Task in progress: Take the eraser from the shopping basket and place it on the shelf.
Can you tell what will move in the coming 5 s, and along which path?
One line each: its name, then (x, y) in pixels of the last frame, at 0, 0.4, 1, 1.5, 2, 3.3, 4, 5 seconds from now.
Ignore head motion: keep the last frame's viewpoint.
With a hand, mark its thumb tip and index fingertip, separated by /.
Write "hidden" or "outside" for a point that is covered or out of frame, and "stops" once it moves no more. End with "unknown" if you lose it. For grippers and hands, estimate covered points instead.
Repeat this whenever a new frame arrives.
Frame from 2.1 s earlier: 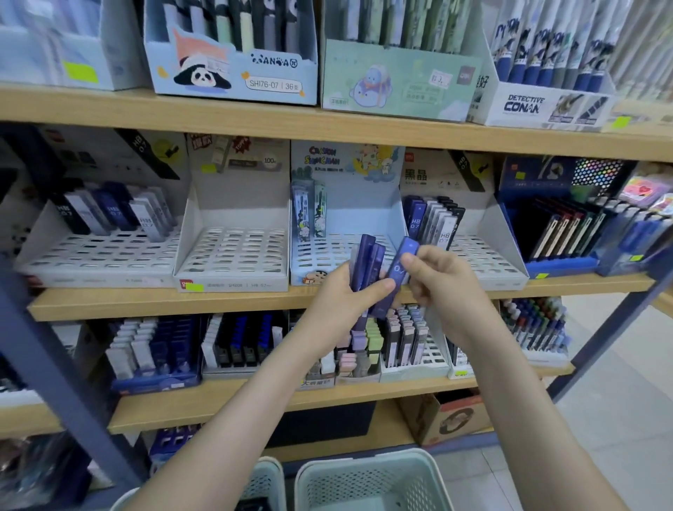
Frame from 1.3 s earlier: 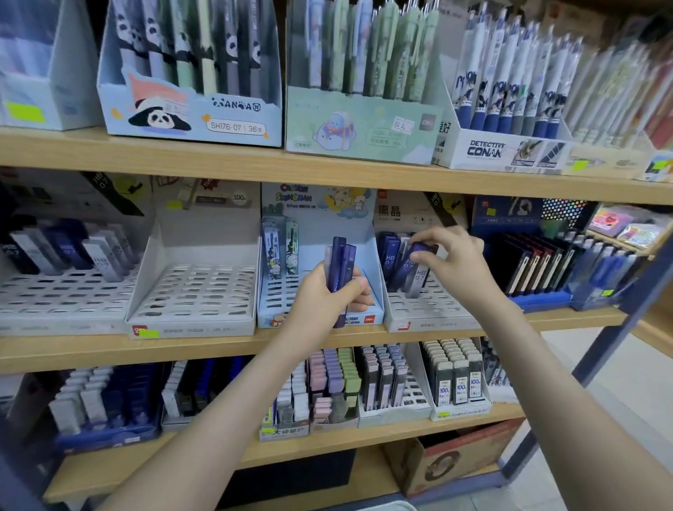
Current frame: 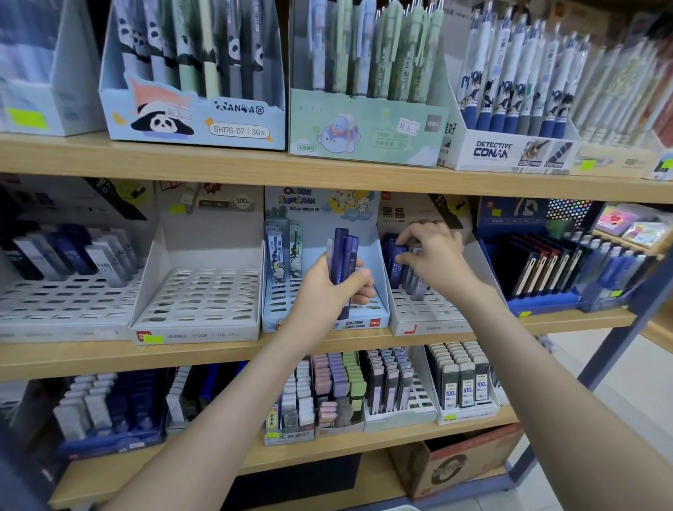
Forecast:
blue lead refill case: (349, 261) (358, 272) (382, 273) (398, 278) (409, 274) (399, 271) stops
blue lead refill case: (339, 256) (346, 265) (359, 286) (363, 287) (347, 281) (350, 285) (394, 296) (418, 273)
white lead refill case: (330, 256) (338, 266) (346, 284) (352, 284) (335, 277) (336, 276) (362, 293) (335, 279)
left hand: (364, 271)/(361, 266) (376, 284)/(371, 281) (375, 293)/(371, 299) (382, 296)/(374, 298) (354, 277)/(358, 278) (358, 272)/(365, 271) (376, 298)/(379, 311) (348, 272)/(355, 282)
right hand: (398, 251)/(399, 241) (378, 247)/(376, 243) (382, 261)/(377, 265) (396, 267)/(393, 255) (408, 262)/(407, 255) (412, 254)/(407, 242) (406, 283)/(402, 265) (408, 275)/(433, 239)

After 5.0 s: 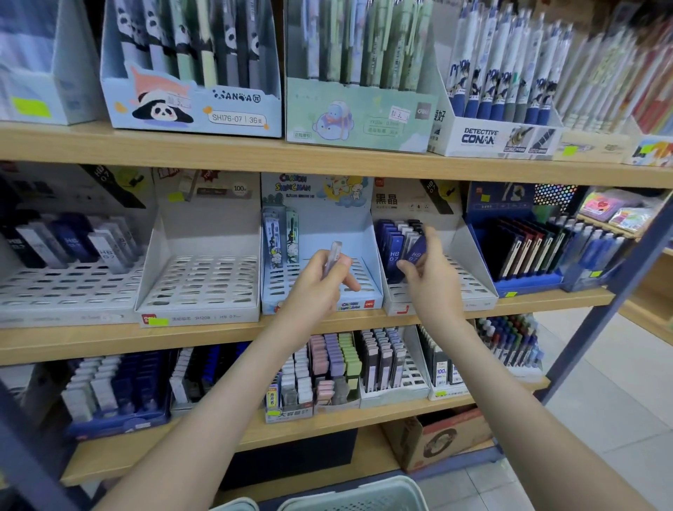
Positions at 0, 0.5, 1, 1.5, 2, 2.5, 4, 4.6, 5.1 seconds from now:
blue lead refill case: (410, 256) (395, 259) (402, 256) (402, 256) (402, 256) (402, 256) hidden hidden hidden
white lead refill case: (331, 262) (333, 286) (388, 285) (431, 263) (419, 266) (421, 264) hidden hidden hidden
left hand: (344, 255)/(350, 265) (318, 242)/(364, 276) (374, 254)/(405, 298) (394, 319)/(398, 291) (376, 329)/(395, 296) (374, 335)/(392, 304) outside outside outside
right hand: (401, 258)/(425, 223) (395, 256)/(398, 226) (388, 276)/(383, 258) (446, 252)/(444, 236) (427, 258)/(417, 247) (418, 286)/(425, 235) outside outside outside

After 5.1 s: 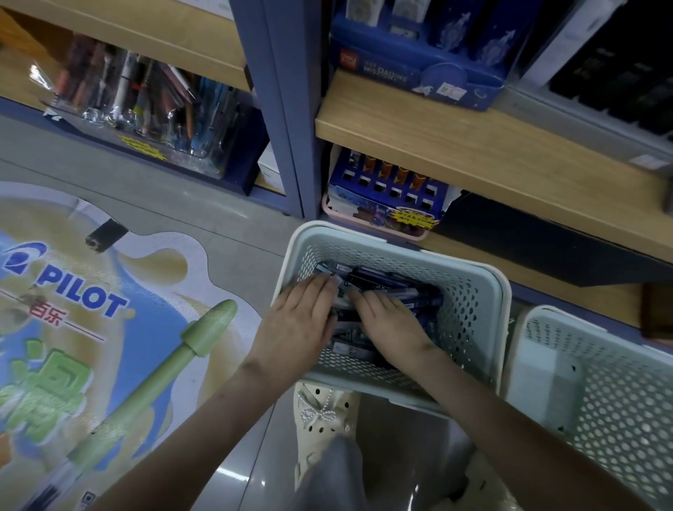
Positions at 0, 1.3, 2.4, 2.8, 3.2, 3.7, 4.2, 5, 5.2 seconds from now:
left hand: (333, 310)/(330, 278) (352, 309)/(353, 291) (351, 299)/(347, 292) (359, 296)/(349, 294) (361, 298)/(353, 295) (357, 284)/(348, 282) (358, 302)/(350, 289) (347, 297)/(340, 289) (352, 298)/(344, 290)
right hand: (375, 331)/(355, 288) (399, 340)/(380, 312) (383, 339)/(384, 281) (391, 344)/(379, 318) (395, 337)/(389, 330) (364, 319)/(359, 304) (389, 305)/(377, 280) (395, 329)/(367, 292) (403, 345)/(381, 315)

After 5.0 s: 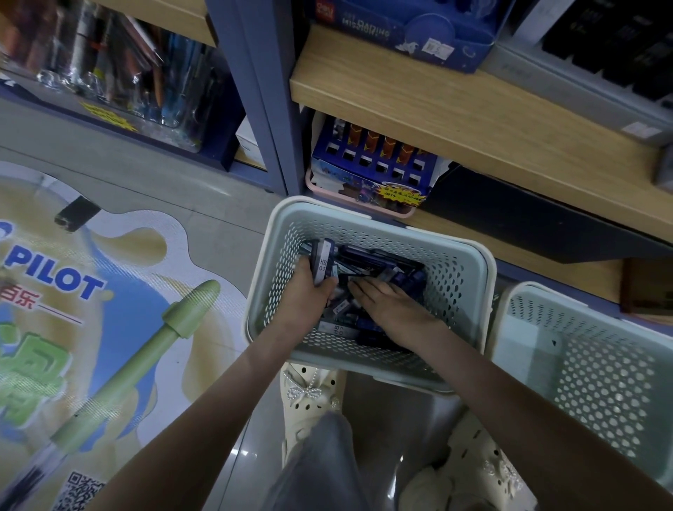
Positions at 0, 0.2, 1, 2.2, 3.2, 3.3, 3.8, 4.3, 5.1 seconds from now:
white lead refill case: (322, 263) (328, 264) (351, 257) hidden hidden hidden hidden hidden hidden
left hand: (332, 276)/(324, 268) (336, 277)/(329, 269) (377, 265)/(380, 242) unknown
right hand: (380, 308)/(353, 271) (388, 323)/(367, 294) (396, 252)/(390, 236) unknown

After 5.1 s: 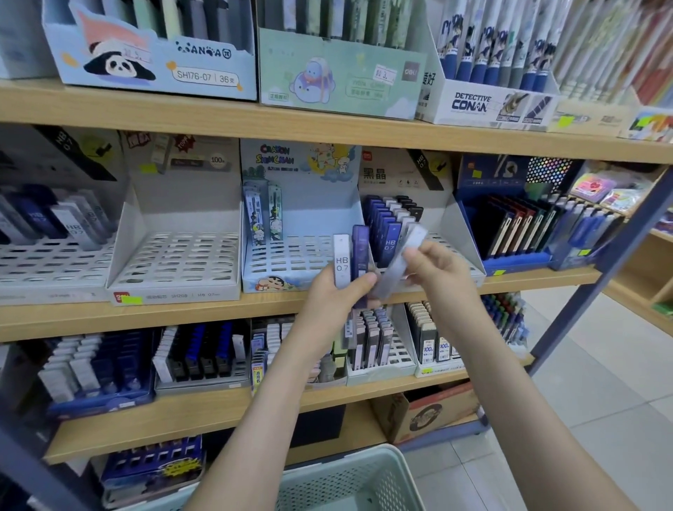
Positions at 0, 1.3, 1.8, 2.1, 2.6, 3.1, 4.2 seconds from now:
white lead refill case: (399, 262) (416, 245) stops
blue lead refill case: (360, 261) (386, 272) (422, 274) (422, 269) (415, 247) (395, 251) (397, 250)
white lead refill case: (342, 268) (364, 272) (385, 280) (361, 271) (333, 261) (351, 262) (401, 270)
black lead refill case: hidden (374, 265) (373, 267) (373, 268) (343, 255) hidden (375, 263)
white lead refill case: (349, 329) (366, 336) (368, 346) (360, 340) (342, 330) (348, 329) (357, 334)
left hand: (373, 275)/(376, 266) (398, 287)/(403, 283) (409, 302)/(415, 293) (388, 287)/(394, 278) (363, 263)/(359, 272) (360, 261)/(366, 270) (374, 259)/(388, 275)
right hand: (403, 252)/(396, 257) (395, 262)/(399, 258) (406, 262)/(408, 260) (423, 263)/(418, 252) (428, 242)/(420, 224) (405, 237)/(393, 216) (412, 245)/(414, 245)

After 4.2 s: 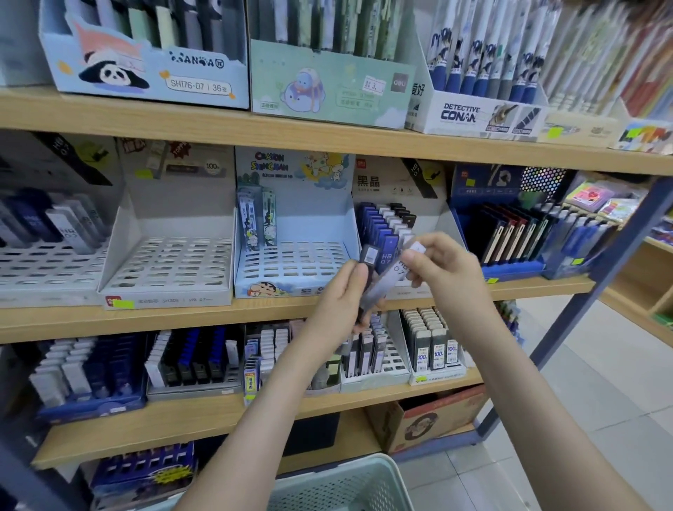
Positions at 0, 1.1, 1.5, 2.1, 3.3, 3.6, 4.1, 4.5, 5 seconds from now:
white lead refill case: (391, 276) (417, 219) (410, 216) (425, 215) (425, 215) hidden hidden hidden hidden
black lead refill case: (366, 269) (363, 223) (358, 221) (380, 234) (429, 237) (420, 237) (418, 237) stops
white lead refill case: (347, 339) (358, 275) (356, 273) (364, 281) (357, 257) (356, 258) (379, 244) (411, 234) (445, 227)
left hand: (365, 265)/(379, 281) (364, 206)/(378, 218) (359, 203)/(372, 217) (385, 219)/(392, 233) (367, 232)/(379, 222) (365, 238)/(378, 223) (358, 191)/(384, 201) (411, 211)/(415, 197) (403, 253)/(406, 228)
right hand: (403, 251)/(404, 251) (434, 207)/(423, 204) (418, 205)/(412, 198) (436, 182)/(432, 184) (432, 230)/(433, 216) (420, 226)/(414, 213) (404, 230)/(419, 195) (410, 255)/(416, 215) (440, 228)/(433, 225)

